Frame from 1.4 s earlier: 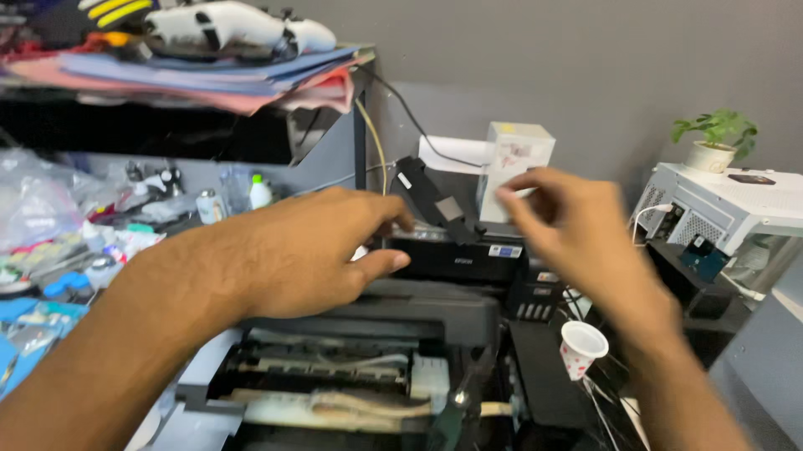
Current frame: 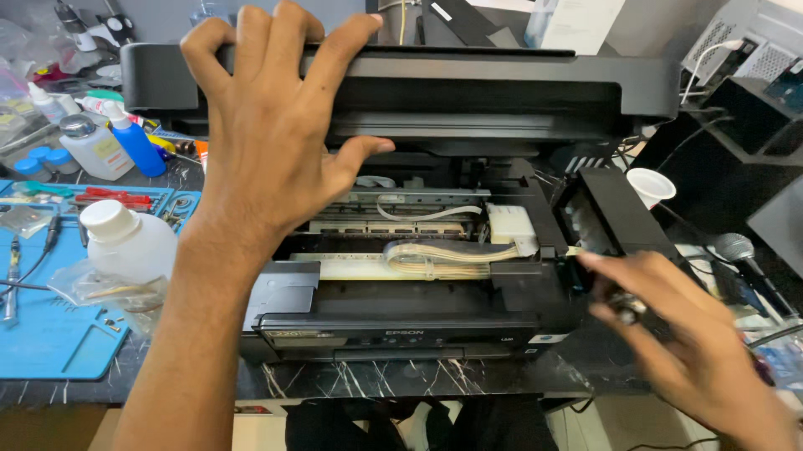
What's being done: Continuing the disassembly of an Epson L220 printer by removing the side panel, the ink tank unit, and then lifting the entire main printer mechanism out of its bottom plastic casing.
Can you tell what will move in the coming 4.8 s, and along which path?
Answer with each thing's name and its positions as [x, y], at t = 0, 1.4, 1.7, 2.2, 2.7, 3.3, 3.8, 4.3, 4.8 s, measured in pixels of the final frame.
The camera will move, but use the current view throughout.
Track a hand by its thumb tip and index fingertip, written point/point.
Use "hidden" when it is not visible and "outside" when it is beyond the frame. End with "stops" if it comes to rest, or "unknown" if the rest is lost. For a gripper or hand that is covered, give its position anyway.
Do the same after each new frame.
black printer scanner unit: [401, 94] [452, 112] [454, 131] [419, 120] [403, 106] [364, 79] [358, 76] [396, 90] [410, 95]
left hand: [393, 149]/[365, 34] [385, 164]/[374, 37] [340, 175]/[258, 96] [224, 159]/[225, 102] [237, 155]/[274, 130] [249, 135]/[245, 107] [248, 134]/[243, 104] [251, 138]/[246, 95] [256, 143]/[253, 103]
right hand: [599, 324]/[587, 259] [454, 128]/[397, 178] [473, 136]/[407, 185] [459, 139]/[423, 210] [347, 210]/[338, 199] [292, 185]/[303, 189] [288, 173]/[317, 176] [279, 164]/[312, 177] [294, 172]/[326, 182]

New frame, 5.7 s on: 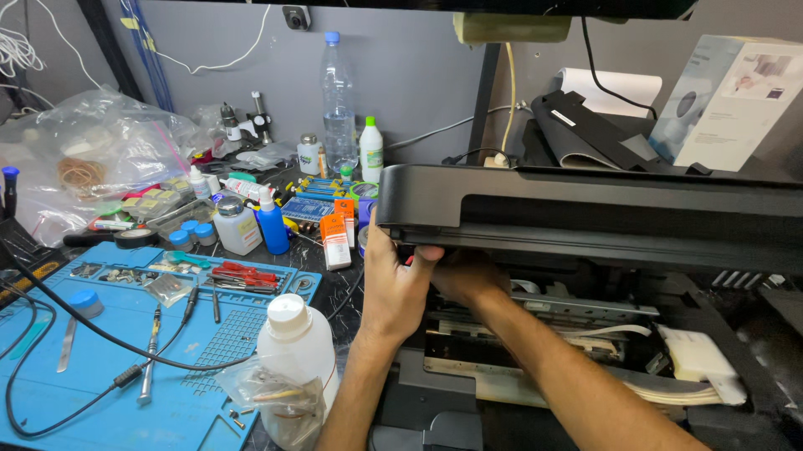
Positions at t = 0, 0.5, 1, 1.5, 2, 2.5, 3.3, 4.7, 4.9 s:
black printer scanner unit: [615, 218] [602, 212] [602, 211] [614, 214] [610, 217] [614, 219] [623, 225] [605, 236] [610, 237]
left hand: [440, 249]/[418, 208] [438, 245]/[413, 204] [437, 242]/[415, 215] [435, 249]/[414, 220] [438, 253]/[418, 224] [437, 252]/[417, 224] [434, 258]/[412, 216] [420, 260]/[421, 233] [422, 258]/[424, 233]
right hand: [427, 269]/[450, 284] [417, 270]/[453, 277] [425, 271]/[447, 266] [424, 266]/[438, 275] [424, 261]/[461, 262] [420, 267]/[451, 265] [437, 261]/[453, 260] [416, 249]/[414, 232] [456, 254]/[442, 227]

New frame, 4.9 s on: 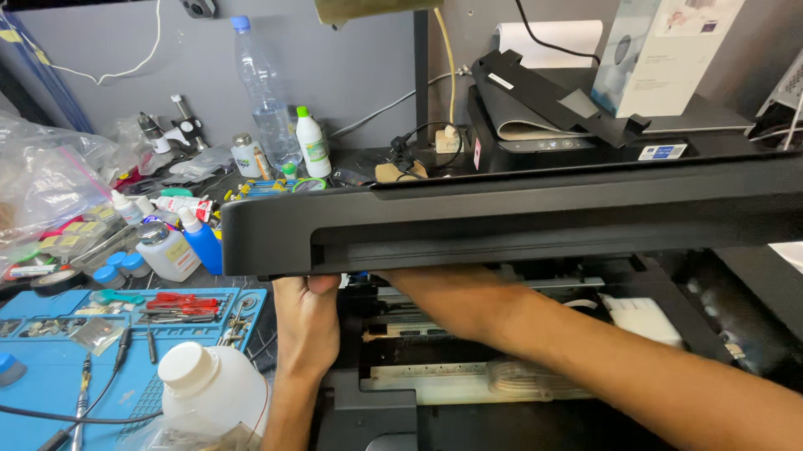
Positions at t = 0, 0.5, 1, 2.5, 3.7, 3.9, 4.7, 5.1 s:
black printer scanner unit: [533, 218] [543, 225] [525, 229] [517, 251] [497, 261] [503, 257] [505, 266] [496, 270]
left hand: [326, 277]/[346, 238] [323, 282]/[345, 240] [309, 282]/[334, 240] [345, 258]/[342, 225] [302, 307]/[316, 307] [315, 295]/[321, 300] [321, 285]/[309, 255] [309, 293]/[313, 272]
right hand: [372, 261]/[369, 226] [677, 328]/[730, 293] [636, 251]/[622, 238] [626, 228]/[614, 209] [623, 235]/[616, 208] [625, 232]/[617, 208] [628, 225]/[608, 213] [621, 226]/[607, 215]

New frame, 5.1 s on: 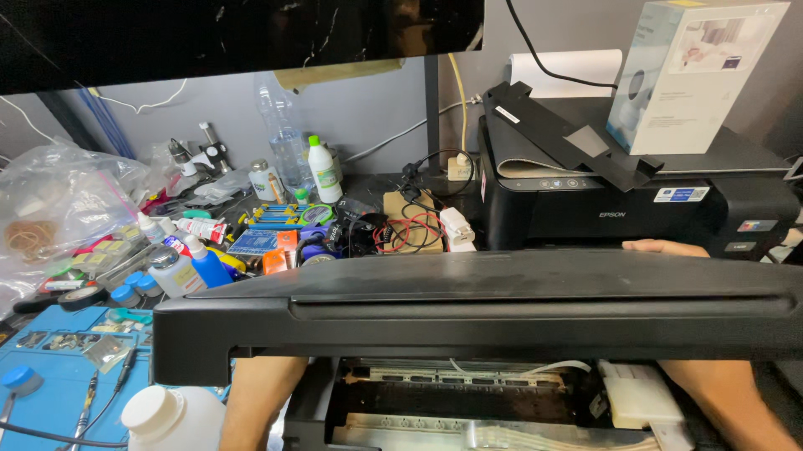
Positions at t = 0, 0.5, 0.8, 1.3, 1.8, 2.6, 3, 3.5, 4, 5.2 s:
black printer scanner unit: [502, 311] [499, 307] [500, 308] [503, 306] [507, 306] [504, 301] [490, 297] [495, 284] [469, 291] [554, 300]
left hand: [308, 323]/[314, 302] [317, 319]/[313, 277] [309, 348]/[324, 321] [317, 343]/[335, 313] [311, 347]/[331, 337] [324, 306]/[325, 270] [314, 303]/[322, 273] [314, 296]/[323, 270] [317, 288]/[301, 257] [281, 311]/[262, 259]
right hand: [644, 269]/[629, 255] [644, 267]/[630, 254] [644, 276]/[624, 262] [652, 267]/[628, 253] [642, 272]/[623, 263] [644, 278]/[641, 250] [637, 273]/[635, 247] [639, 274]/[625, 254] [614, 283]/[623, 235] [708, 289]/[709, 230]

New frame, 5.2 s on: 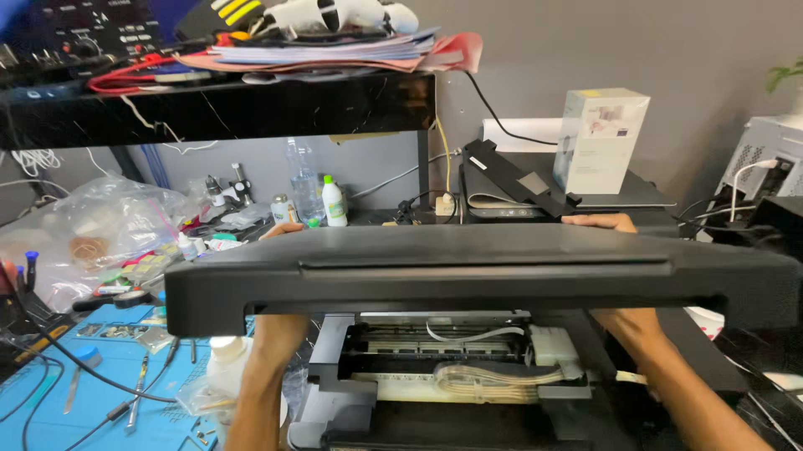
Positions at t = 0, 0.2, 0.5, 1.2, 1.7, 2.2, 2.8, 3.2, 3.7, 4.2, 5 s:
black printer scanner unit: [483, 269] [526, 265] [731, 303] hidden hidden outside outside outside outside hidden outside
left hand: [311, 272]/[301, 239] [309, 297]/[307, 302] [326, 309]/[323, 281] [367, 439]/[374, 387] outside outside outside outside outside outside outside
right hand: [578, 265]/[585, 232] [618, 270]/[616, 244] [711, 289]/[758, 244] outside outside outside outside outside outside outside/[507, 436] outside

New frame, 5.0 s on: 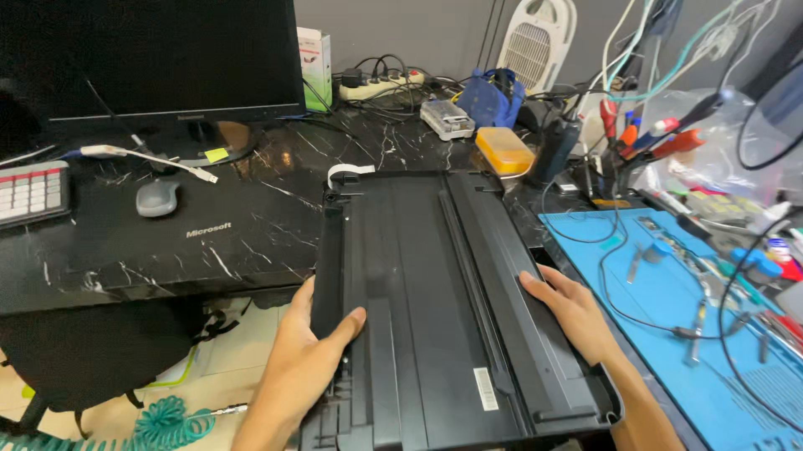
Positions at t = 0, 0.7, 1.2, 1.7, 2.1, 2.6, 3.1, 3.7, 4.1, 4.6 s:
black printer scanner unit: [439, 313] [406, 205] [408, 198] [400, 226] hidden hidden hidden hidden hidden hidden
left hand: [361, 313]/[338, 275] [350, 217]/[306, 191] [351, 215]/[323, 193] [625, 411]/[618, 367] unknown
right hand: [530, 283]/[539, 273] [461, 199]/[468, 211] [455, 203]/[467, 203] [654, 411]/[642, 376] unknown

